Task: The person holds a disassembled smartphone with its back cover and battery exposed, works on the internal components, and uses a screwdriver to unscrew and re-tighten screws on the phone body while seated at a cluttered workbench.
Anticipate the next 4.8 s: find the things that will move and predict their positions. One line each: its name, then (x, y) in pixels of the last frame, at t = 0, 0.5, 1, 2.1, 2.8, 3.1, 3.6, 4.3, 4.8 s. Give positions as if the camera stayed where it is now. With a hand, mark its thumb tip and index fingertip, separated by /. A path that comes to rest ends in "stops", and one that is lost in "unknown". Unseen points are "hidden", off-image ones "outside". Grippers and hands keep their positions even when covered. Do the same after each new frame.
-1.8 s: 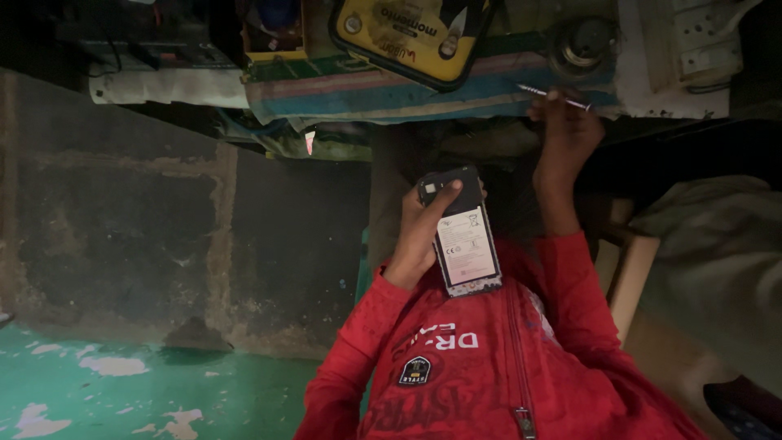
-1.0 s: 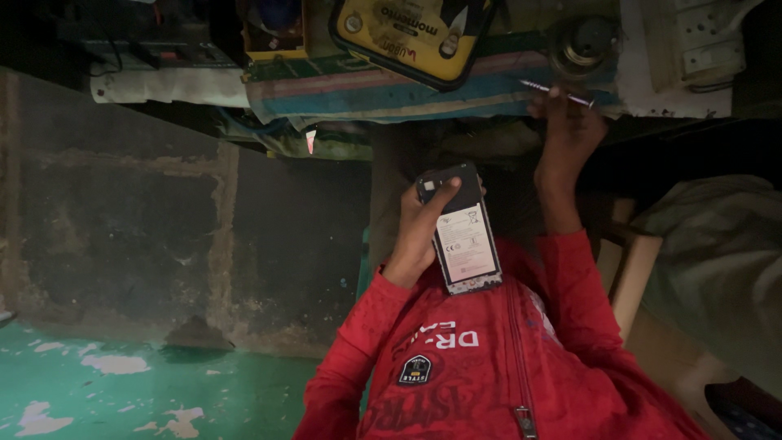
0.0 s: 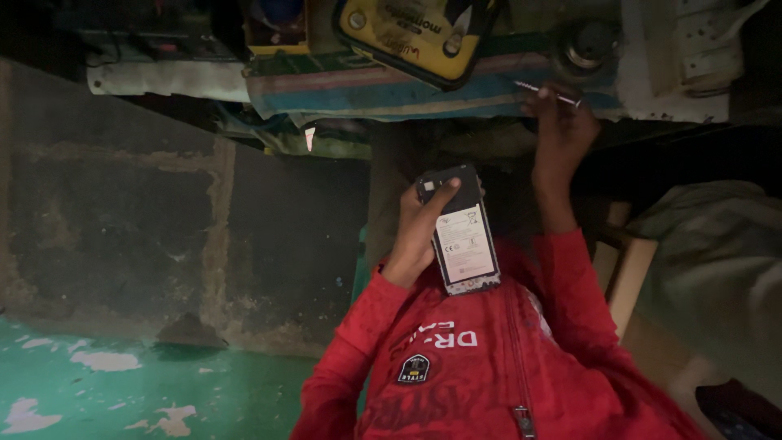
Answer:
slim purple metal screwdriver: (546, 93) (551, 94) (628, 116) (623, 62) (638, 81) (574, 94) (534, 88) (616, 64) (625, 49)
right hand: (545, 94)/(543, 85) (550, 93)/(548, 85) (651, 106)/(644, 95) (604, 54)/(619, 57) (609, 87)/(623, 74) (559, 102)/(570, 93) (523, 93)/(534, 79) (613, 62)/(609, 62) (615, 56)/(622, 46)

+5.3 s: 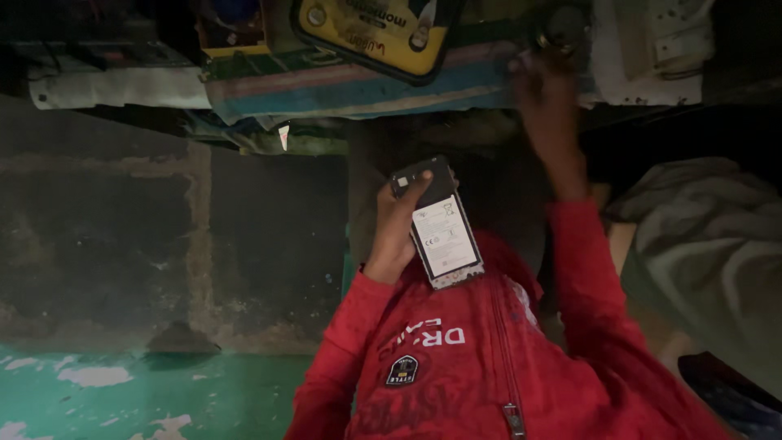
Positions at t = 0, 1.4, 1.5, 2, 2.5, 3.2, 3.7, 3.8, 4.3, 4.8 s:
smartphone with exposed battery: (436, 222) (447, 223) (447, 222) (447, 221) (462, 227) (469, 231) (468, 229) (467, 230) (458, 226) (461, 225)
slim purple metal screwdriver: (525, 61) (583, 75) (583, 74) (581, 71) (580, 73) (586, 75) (613, 45) (549, 48) (502, 45) (499, 42)
left hand: (429, 175)/(439, 168) (442, 175)/(447, 167) (442, 175)/(447, 167) (441, 175)/(445, 167) (466, 186)/(475, 176) (476, 195)/(487, 180) (472, 193)/(483, 178) (473, 193)/(485, 179) (460, 191)/(470, 174) (448, 183)/(475, 175)
right hand: (523, 69)/(517, 66) (584, 68)/(573, 67) (584, 67)/(571, 67) (581, 64)/(568, 67) (584, 63)/(574, 63) (587, 63)/(572, 66) (596, 48)/(586, 54) (545, 65)/(546, 56) (523, 92)/(513, 79) (521, 78)/(519, 71)

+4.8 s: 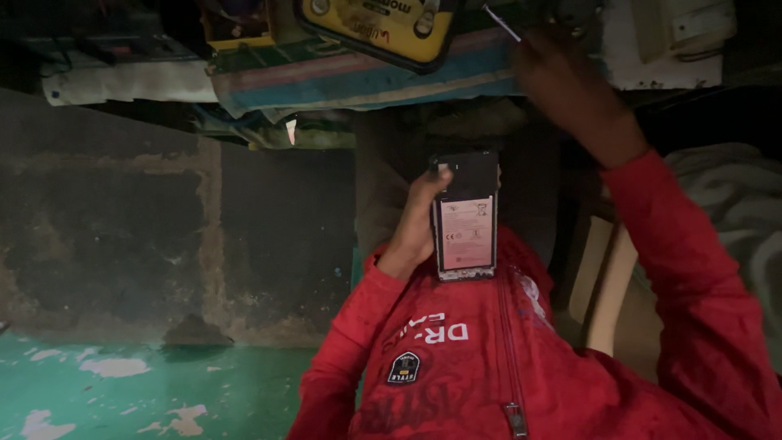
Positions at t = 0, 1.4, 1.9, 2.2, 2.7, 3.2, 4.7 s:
slim purple metal screwdriver: (505, 26) (505, 62) stops
left hand: (450, 172)/(479, 164) (477, 194)/(478, 185) (475, 199)/(479, 190) (477, 198)/(478, 190) (476, 199)/(478, 190) (477, 200)/(477, 192) (473, 195)/(476, 186)
right hand: (529, 64)/(526, 56) (506, 170)/(507, 165) (506, 176)/(507, 169) (506, 175)/(508, 159) (507, 178)/(506, 168) (507, 180)/(506, 169) (490, 136)/(494, 130)

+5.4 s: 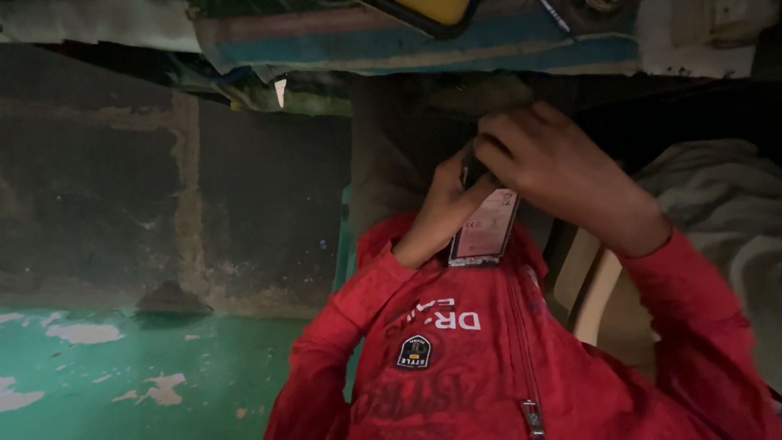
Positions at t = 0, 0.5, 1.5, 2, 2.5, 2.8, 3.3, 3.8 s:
left hand: (497, 176)/(499, 162) (493, 180)/(493, 166) (498, 182)/(499, 172) (473, 182)/(483, 163) (481, 174)/(484, 166) (486, 169)/(490, 162) (481, 168)/(490, 163) (482, 176)/(489, 167)
right hand: (505, 163)/(486, 145) (496, 175)/(478, 153) (546, 54)/(544, 42) (526, 35)/(530, 23) (538, 166)/(538, 157) (536, 174)/(532, 167) (525, 186)/(519, 175) (519, 186)/(531, 172)

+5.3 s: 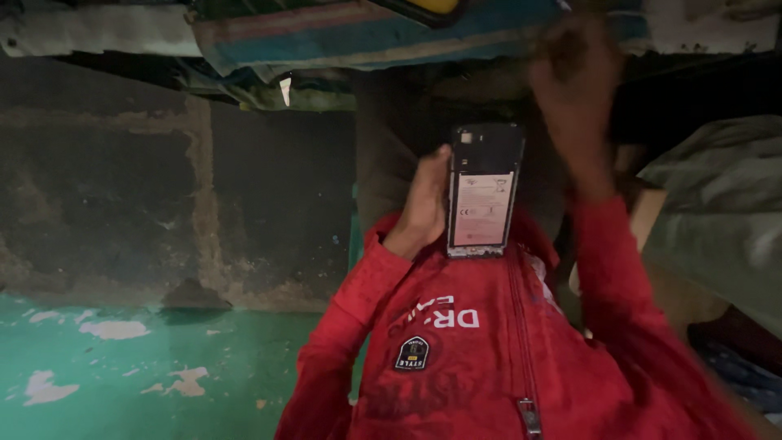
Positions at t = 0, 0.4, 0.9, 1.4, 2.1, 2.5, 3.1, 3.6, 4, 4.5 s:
smartphone with exposed battery: (484, 191) (484, 189) (490, 195) (485, 193) (491, 197) (491, 194) (488, 191) (489, 192) (531, 206) (458, 229)
slim purple metal screwdriver: (563, 5) (563, 5) (563, 5) (563, 5) (563, 5) (563, 5) (600, 14) (638, 23) outside (718, 150)
left hand: (445, 148)/(473, 151) (437, 147)/(475, 149) (479, 208)/(492, 158) (481, 209)/(492, 158) (482, 211)/(491, 158) (480, 206)/(490, 153) (490, 197)/(494, 138) (499, 186)/(518, 143) (543, 194)/(578, 138) (453, 239)/(489, 142)
right hand: (535, 51)/(545, 39) (498, 167)/(494, 155) (484, 184)/(481, 169) (476, 180)/(466, 169) (484, 198)/(469, 176) (485, 208)/(469, 174) (552, 31)/(555, 38) (633, 51)/outside outside (638, 153)/(669, 137)

